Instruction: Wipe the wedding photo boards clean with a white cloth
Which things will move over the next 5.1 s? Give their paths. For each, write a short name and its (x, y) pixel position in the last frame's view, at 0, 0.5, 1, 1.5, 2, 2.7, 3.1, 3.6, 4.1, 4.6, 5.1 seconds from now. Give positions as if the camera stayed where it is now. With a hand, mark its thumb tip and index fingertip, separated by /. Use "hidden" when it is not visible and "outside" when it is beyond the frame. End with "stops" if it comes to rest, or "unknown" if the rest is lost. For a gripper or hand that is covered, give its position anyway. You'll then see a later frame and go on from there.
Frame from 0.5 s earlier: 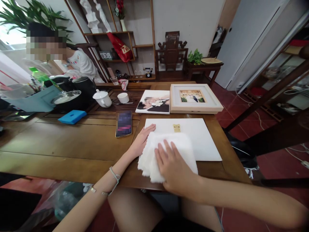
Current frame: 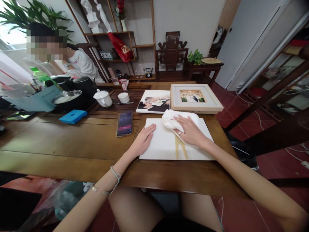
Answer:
white cloth: (180, 122) (170, 139) (183, 135) (182, 127) (199, 158) (201, 146) (191, 126) (189, 147) (182, 126) (172, 132) (173, 147)
right hand: (174, 130)/(170, 120) (175, 151)/(163, 139) (184, 151)/(171, 135) (182, 137)/(174, 126) (208, 169)/(191, 159) (203, 157)/(189, 143) (189, 136)/(183, 126) (197, 157)/(179, 152) (181, 139)/(173, 130) (171, 147)/(163, 133) (169, 159)/(159, 146)

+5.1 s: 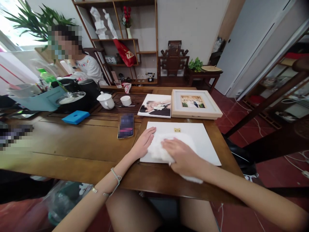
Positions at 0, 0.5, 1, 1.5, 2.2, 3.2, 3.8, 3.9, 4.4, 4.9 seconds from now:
white cloth: (174, 151) (161, 124) (198, 131) (190, 144) (189, 147) (179, 128) (174, 131) (171, 134) (175, 138) (163, 125)
right hand: (170, 162)/(160, 149) (155, 120)/(157, 123) (192, 125)/(189, 124) (186, 147)/(179, 135) (191, 157)/(181, 143) (176, 140)/(169, 129) (167, 144)/(164, 130) (164, 148)/(162, 133) (169, 141)/(166, 134) (156, 125)/(156, 124)

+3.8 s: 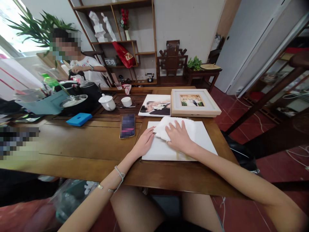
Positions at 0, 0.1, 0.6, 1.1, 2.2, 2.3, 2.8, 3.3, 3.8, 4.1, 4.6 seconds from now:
white cloth: (174, 130) (172, 133) (175, 136) (163, 125) (181, 142) (187, 130) (181, 157) (191, 126) (188, 134) (189, 136) (192, 129)
right hand: (167, 142)/(165, 129) (165, 147)/(163, 132) (169, 140)/(166, 133) (157, 124)/(156, 124) (189, 154)/(175, 142) (187, 138)/(180, 128) (186, 177)/(168, 159) (186, 132)/(181, 125) (189, 145)/(180, 136) (187, 152)/(175, 138) (189, 139)/(182, 129)

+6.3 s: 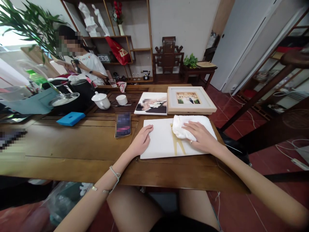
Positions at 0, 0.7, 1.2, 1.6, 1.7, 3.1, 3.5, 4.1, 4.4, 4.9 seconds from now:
white cloth: (193, 129) (185, 138) (183, 132) (169, 146) (168, 157) (201, 142) (195, 133) (181, 126) (155, 122) (169, 125)
right hand: (193, 141)/(182, 129) (186, 153)/(173, 137) (181, 145)/(172, 132) (165, 163)/(156, 146) (164, 173)/(154, 154) (200, 144)/(186, 140) (201, 147)/(185, 134) (173, 125)/(171, 127) (150, 123)/(148, 125) (169, 136)/(161, 129)

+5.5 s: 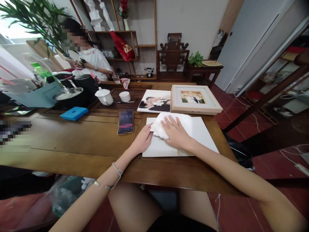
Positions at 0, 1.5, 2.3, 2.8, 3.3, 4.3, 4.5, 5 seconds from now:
white cloth: (171, 126) (197, 125) (191, 124) (183, 145) (181, 132) (171, 134) (178, 128) (195, 126)
right hand: (167, 139)/(162, 123) (193, 128)/(189, 119) (184, 127)/(181, 119) (182, 156)/(173, 142) (173, 146)/(168, 131) (169, 145)/(162, 133) (172, 126)/(170, 125) (186, 120)/(186, 122)

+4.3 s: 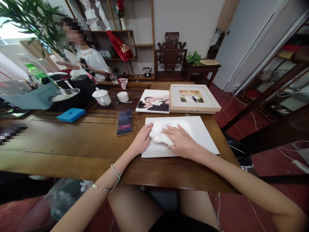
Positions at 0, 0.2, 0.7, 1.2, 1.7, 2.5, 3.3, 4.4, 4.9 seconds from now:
white cloth: (170, 133) (177, 128) (194, 125) (160, 122) (190, 123) (193, 126) (182, 143) (171, 140) (159, 121)
right hand: (168, 145)/(161, 133) (171, 126)/(169, 125) (185, 119)/(186, 121) (151, 117)/(156, 121) (183, 118)/(182, 117) (189, 134)/(179, 123) (183, 154)/(169, 136) (167, 151)/(161, 138) (151, 117)/(152, 120)

